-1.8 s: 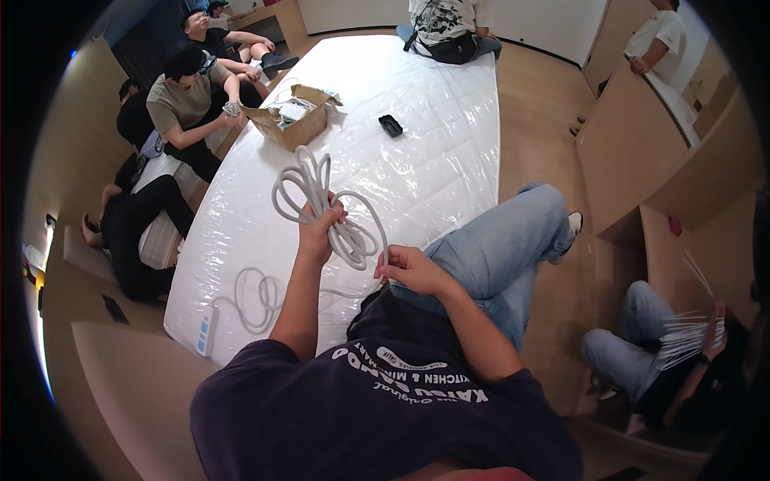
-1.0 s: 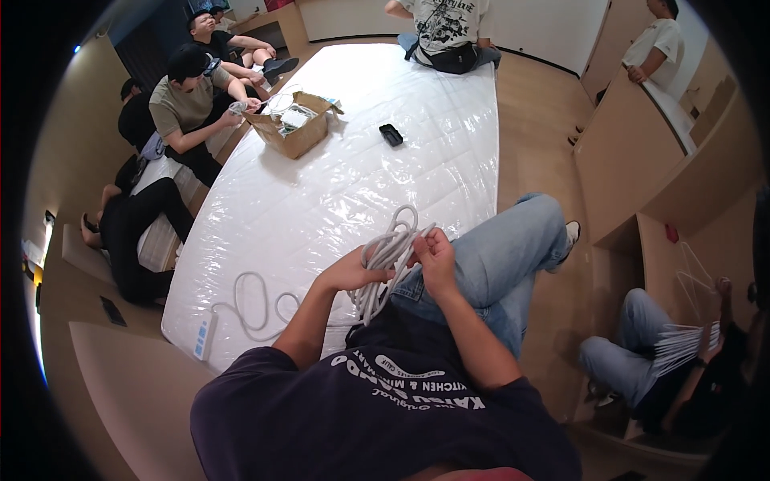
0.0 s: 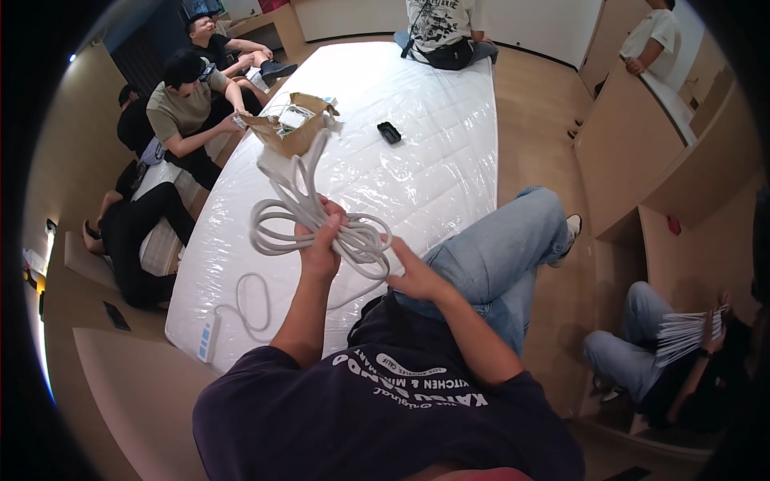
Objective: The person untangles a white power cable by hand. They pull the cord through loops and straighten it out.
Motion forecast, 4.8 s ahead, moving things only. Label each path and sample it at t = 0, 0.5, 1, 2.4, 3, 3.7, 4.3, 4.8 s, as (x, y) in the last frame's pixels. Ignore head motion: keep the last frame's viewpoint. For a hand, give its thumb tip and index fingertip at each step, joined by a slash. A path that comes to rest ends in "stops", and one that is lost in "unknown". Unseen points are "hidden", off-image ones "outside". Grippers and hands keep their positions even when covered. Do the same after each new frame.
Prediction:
white power strip with long coiled cord: (322, 226) (338, 229) (298, 214) (400, 251) (381, 230) (364, 233) (394, 248) (331, 216)
left hand: (339, 219)/(329, 200) (346, 224)/(345, 205) (295, 201)/(301, 189) (399, 268)/(403, 242) (385, 253)/(378, 233) (370, 253)/(371, 235) (406, 275)/(404, 246) (348, 213)/(347, 212)
right hand: (386, 278)/(382, 242) (376, 304)/(363, 278) (381, 305)/(379, 306) (386, 272)/(382, 249) (384, 271)/(386, 245) (419, 236)/(408, 238) (411, 243)/(409, 243) (397, 254)/(398, 226)

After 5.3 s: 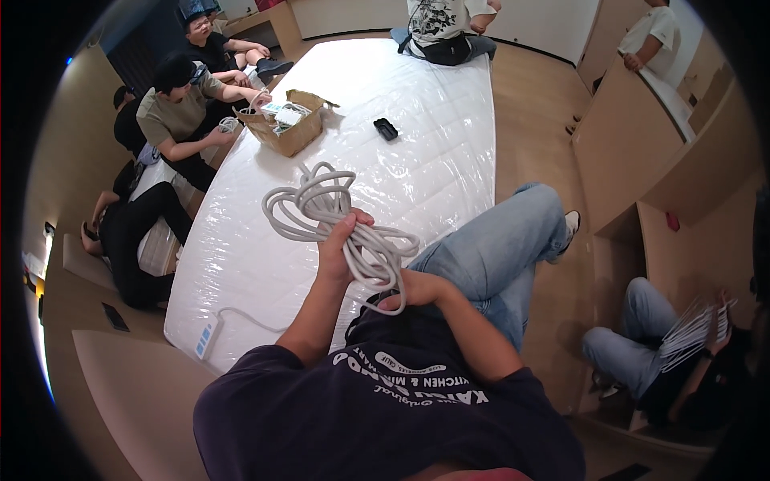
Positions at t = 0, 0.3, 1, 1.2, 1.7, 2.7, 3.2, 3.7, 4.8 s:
white power strip with long coiled cord: (344, 228) (296, 210) (355, 244) (368, 252) (371, 245) (372, 260) (376, 258) (358, 257) (372, 241)
left hand: (345, 217)/(355, 211) (294, 197)/(307, 196) (363, 257)/(368, 245) (373, 266)/(380, 254) (373, 256)/(379, 248) (363, 265)/(394, 256) (374, 251)/(395, 255) (352, 247)/(384, 243) (386, 243)/(383, 236)
right hand: (378, 305)/(364, 287) (381, 278)/(379, 301) (377, 280)/(382, 271) (383, 284)/(376, 274) (389, 266)/(384, 252) (384, 264)/(376, 254) (403, 255)/(401, 239) (402, 243)/(404, 239) (395, 247)/(400, 246)

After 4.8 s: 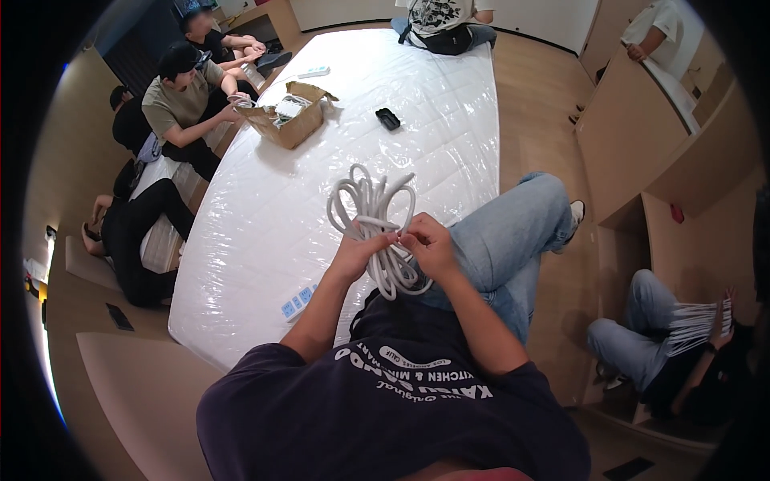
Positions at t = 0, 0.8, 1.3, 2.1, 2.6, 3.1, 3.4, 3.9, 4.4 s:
white power strip with long coiled cord: (377, 231) (352, 223) (274, 212) (328, 223) (392, 242) (388, 247) (355, 231) (333, 223) (357, 219)
left hand: (391, 233)/(388, 226) (370, 234)/(375, 222) (254, 207)/(269, 193) (341, 221)/(340, 216) (409, 253)/(404, 227) (399, 273)/(403, 227) (368, 252)/(373, 223) (329, 243)/(339, 201) (365, 231)/(363, 209)
right hand: (400, 237)/(405, 236) (389, 248)/(374, 253) (384, 254)/(387, 257) (409, 266)/(410, 260) (400, 255)/(393, 233) (397, 261)/(393, 221) (408, 250)/(409, 209) (384, 259)/(394, 230) (403, 237)/(423, 211)

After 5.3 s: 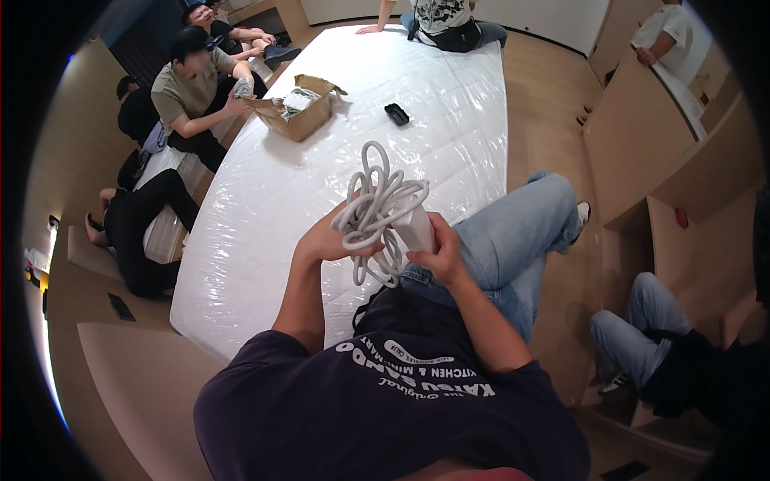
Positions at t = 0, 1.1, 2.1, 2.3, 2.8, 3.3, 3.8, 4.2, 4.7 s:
white power strip with long coiled cord: (384, 218) (407, 206) (201, 286) (203, 285) (237, 284) (205, 284) (216, 277) stops
white power strip with shorter cord: hidden hidden hidden hidden hidden hidden (169, 241) (161, 219) (185, 237)
left hand: (381, 250)/(383, 205) (429, 223)/(413, 193) (189, 275)/(171, 278) (207, 296)/(186, 294) (228, 291)/(200, 283) (194, 282)/(185, 292) (177, 253)/(171, 264) (127, 201)/(128, 213) (151, 227)/(155, 237)
right hand: (411, 253)/(414, 218) (439, 222)/(424, 207) (411, 223)/(415, 211) (402, 228)/(409, 213) (403, 231)/(407, 218) (399, 235)/(400, 226) (399, 238)/(400, 232) (399, 241)/(400, 237) (391, 244)/(392, 240)

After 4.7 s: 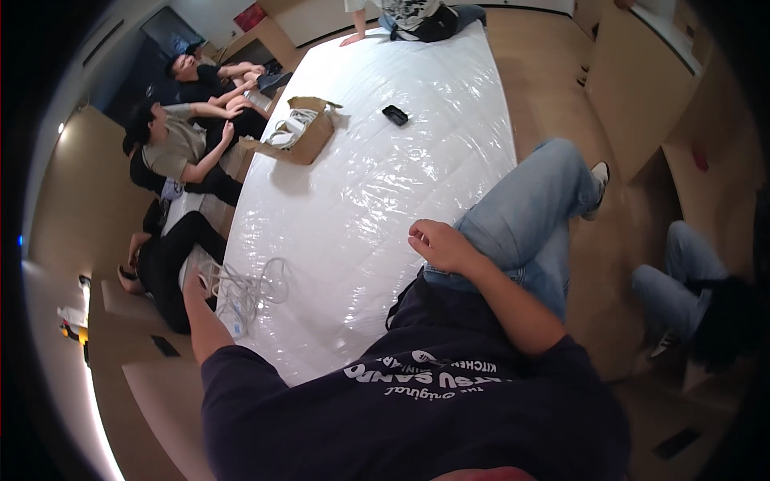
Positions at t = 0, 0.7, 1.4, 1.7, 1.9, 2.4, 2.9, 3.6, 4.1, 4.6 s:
white power strip with shorter cord: (211, 277) (183, 231) (227, 239) (292, 239) (348, 240) (366, 200) (395, 208) (377, 219) (390, 212) (337, 215)
left hand: (175, 274)/(181, 282) (123, 196)/(133, 200) (205, 199)/(210, 206) (280, 216)/(289, 213) (354, 241)/(363, 235) (343, 195)/(355, 198) (418, 208)/(411, 199) (386, 222)/(375, 195) (405, 211)/(417, 210) (338, 197)/(351, 204)
right hand: (404, 243)/(405, 239) (410, 243)/(412, 238) (412, 242)/(414, 239) (408, 241)/(407, 222) (408, 241)/(406, 208) (421, 210)/(425, 212) (407, 251)/(406, 217) (405, 249)/(406, 244) (404, 253)/(425, 246) (412, 247)/(408, 238)

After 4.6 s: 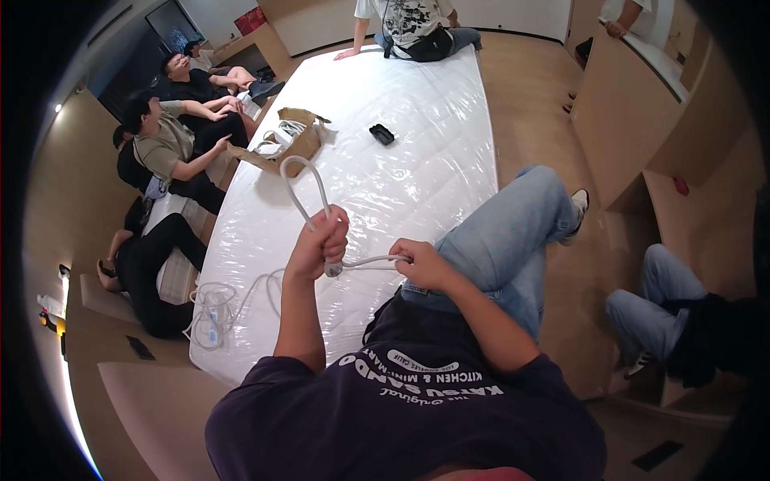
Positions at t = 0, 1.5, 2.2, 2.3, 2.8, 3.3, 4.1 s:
white power strip with shorter cord: (325, 228) (376, 249) (384, 252) (397, 255) (348, 236) (344, 240) (357, 250)
left hand: (328, 210)/(339, 218) (378, 254)/(378, 248) (395, 275)/(385, 257) (411, 287)/(401, 262) (363, 226)/(368, 235) (316, 215)/(339, 229) (370, 246)/(372, 258)
right hand: (395, 265)/(392, 256) (395, 256)/(394, 263) (410, 237)/(404, 242) (412, 234)/(407, 240) (404, 241)/(403, 227) (385, 277)/(381, 237) (390, 263)/(404, 263)

